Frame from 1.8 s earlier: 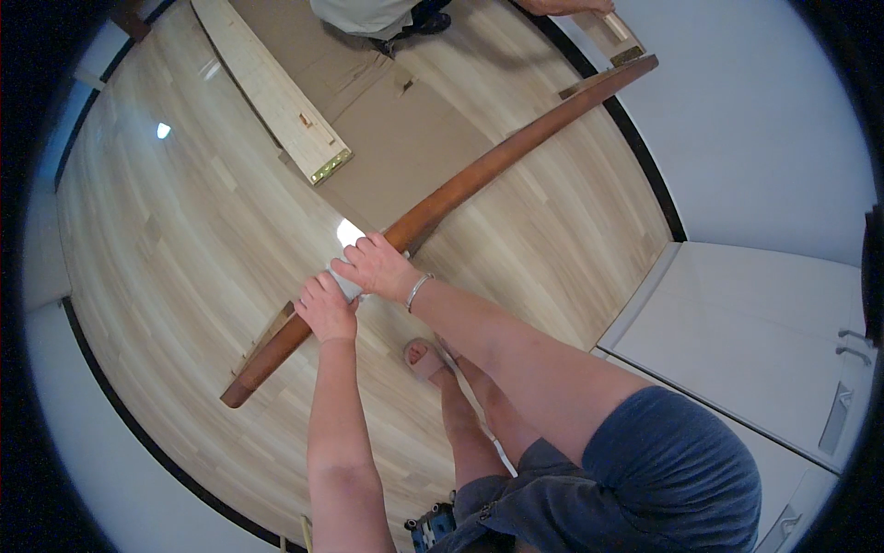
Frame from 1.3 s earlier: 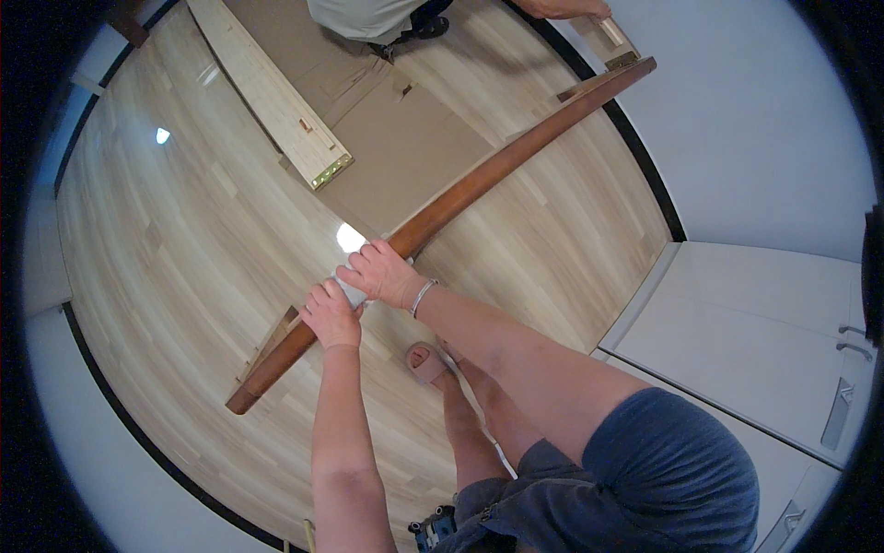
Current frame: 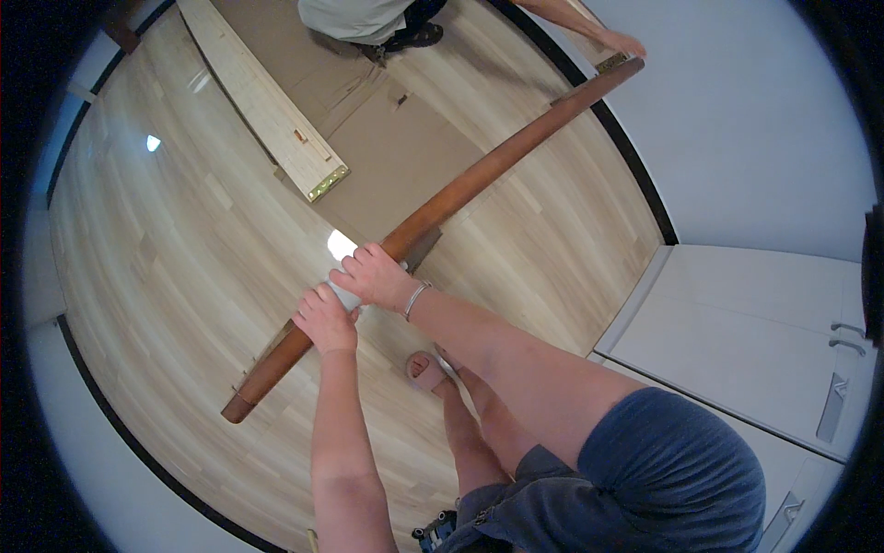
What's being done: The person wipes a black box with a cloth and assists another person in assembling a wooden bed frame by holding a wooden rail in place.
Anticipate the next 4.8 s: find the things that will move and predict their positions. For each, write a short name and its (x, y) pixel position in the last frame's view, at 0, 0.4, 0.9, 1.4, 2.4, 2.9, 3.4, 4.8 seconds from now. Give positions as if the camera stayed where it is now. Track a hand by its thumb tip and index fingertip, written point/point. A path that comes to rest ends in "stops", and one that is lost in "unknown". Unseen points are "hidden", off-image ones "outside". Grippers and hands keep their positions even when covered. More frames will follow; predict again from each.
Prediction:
brown wooden bed footboard: (405, 236) (399, 235) (387, 227) (390, 241) (391, 242) (395, 241) (393, 242) (398, 233)

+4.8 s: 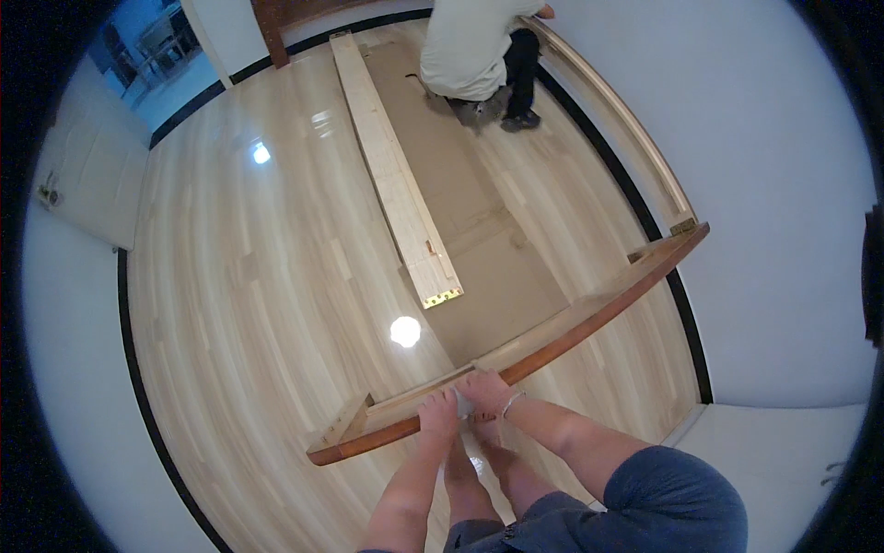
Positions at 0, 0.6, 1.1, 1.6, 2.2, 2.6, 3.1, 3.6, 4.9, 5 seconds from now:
brown wooden bed footboard: (507, 371) (501, 365) (500, 362) (501, 360) (489, 334) (490, 334) (485, 334) (483, 333) (493, 323) (494, 324)
white cloth: (463, 402) (450, 395) (447, 392) (456, 385) (444, 358) (447, 357) (446, 355) (447, 354) (433, 358) (436, 356)
left hand: (450, 405)/(447, 396) (450, 412)/(434, 388) (444, 411)/(430, 387) (439, 408)/(427, 384) (423, 380)/(414, 356) (424, 380)/(414, 353) (426, 375)/(418, 353) (430, 378)/(418, 352) (419, 378)/(404, 352) (419, 377)/(407, 352)
right hand: (472, 398)/(465, 388) (460, 395)/(449, 378) (463, 398)/(451, 377) (509, 368)/(503, 351) (495, 347)/(496, 328) (498, 341)/(496, 325) (501, 341)/(498, 324) (500, 344)/(496, 324) (485, 329)/(482, 322) (487, 330)/(483, 323)

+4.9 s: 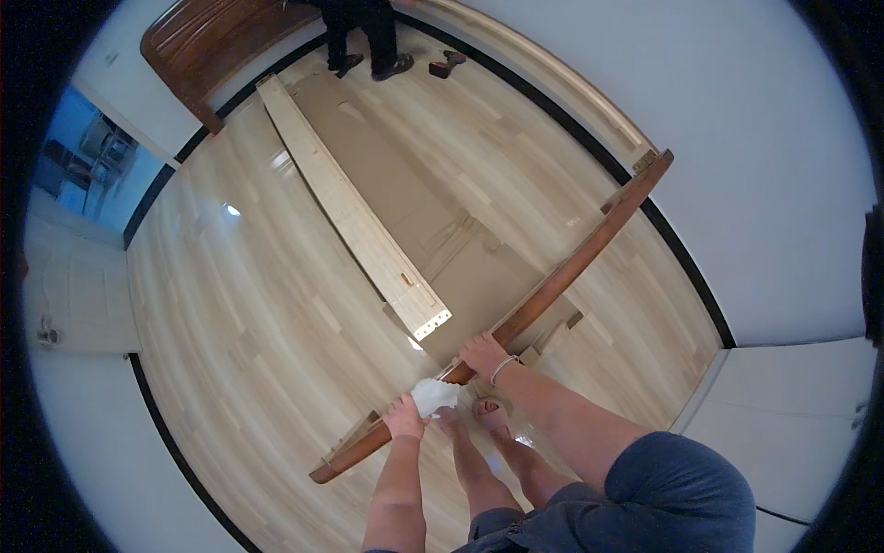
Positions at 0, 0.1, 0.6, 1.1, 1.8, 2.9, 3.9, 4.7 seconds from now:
brown wooden bed footboard: (481, 353) (482, 353) (480, 352) (469, 360) (451, 376) (480, 351) (463, 362) (465, 362)
white cloth: (434, 397) (436, 395) (434, 392) (439, 388) (401, 417) (431, 386) (418, 394) (452, 358)
left hand: (426, 419)/(406, 400) (426, 418)/(407, 399) (427, 416)/(406, 396) (430, 411)/(411, 390) (393, 441)/(368, 420) (433, 406)/(410, 387) (399, 428)/(387, 405) (392, 437)/(377, 409)
right hand: (474, 361)/(469, 356) (476, 362)/(471, 356) (474, 356)/(471, 353) (467, 375)/(458, 355) (468, 373)/(454, 349) (448, 397)/(432, 370) (437, 385)/(424, 363) (455, 374)/(439, 356)

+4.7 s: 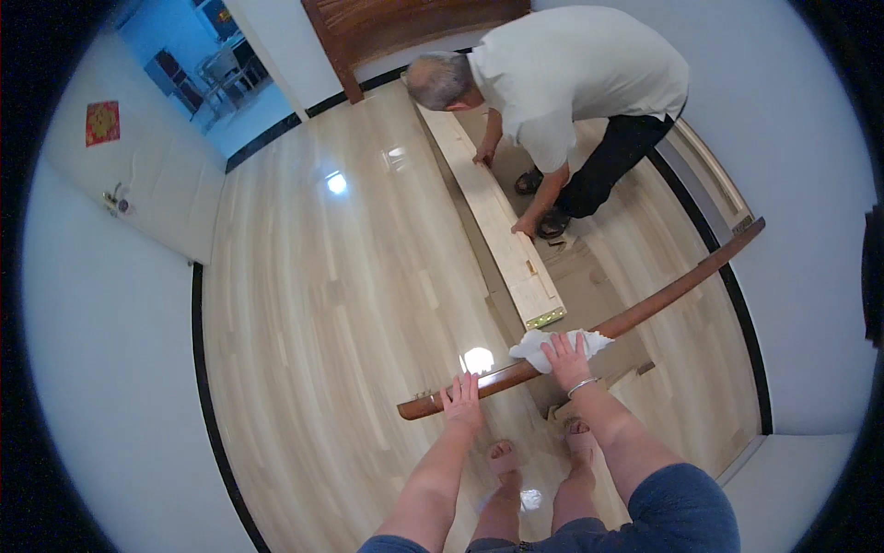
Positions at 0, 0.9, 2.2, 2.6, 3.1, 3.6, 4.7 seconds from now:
brown wooden bed footboard: (566, 353) (594, 323) (560, 343) (556, 346) (549, 349) (550, 346) (590, 333)
white cloth: (555, 347) (584, 329) (602, 323) (610, 318) (615, 316) (619, 313) (669, 283)
left hand: (479, 403)/(475, 374) (499, 396)/(491, 363) (481, 396)/(471, 368) (534, 363)/(526, 345) (519, 363)/(509, 351) (522, 363)/(510, 348) (614, 331)/(600, 311)
right hand: (553, 362)/(545, 342) (576, 335)/(565, 326) (588, 344)/(585, 317) (600, 340)/(595, 313) (602, 338)/(599, 311) (604, 335)/(601, 309) (667, 304)/(659, 281)

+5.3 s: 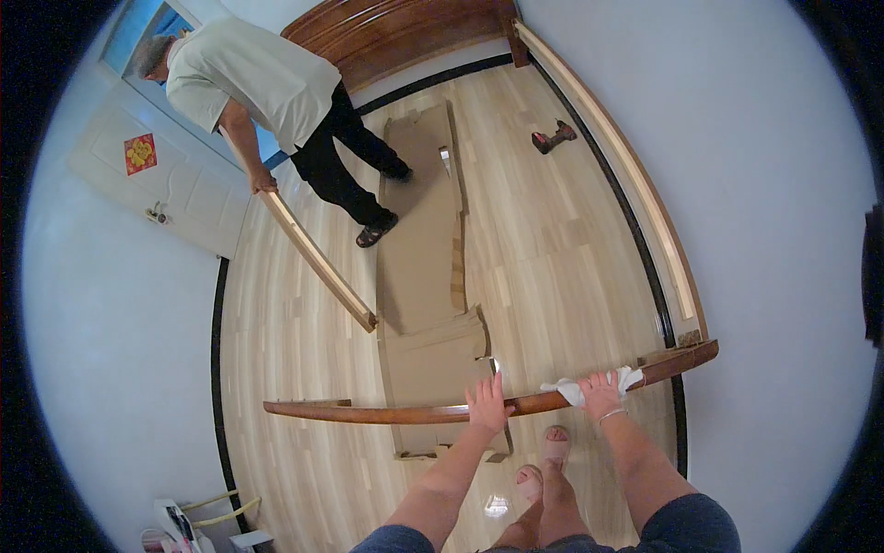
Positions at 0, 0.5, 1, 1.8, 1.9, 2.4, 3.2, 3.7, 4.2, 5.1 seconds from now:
left hand: (508, 405)/(494, 372) (505, 427)/(502, 398) stops

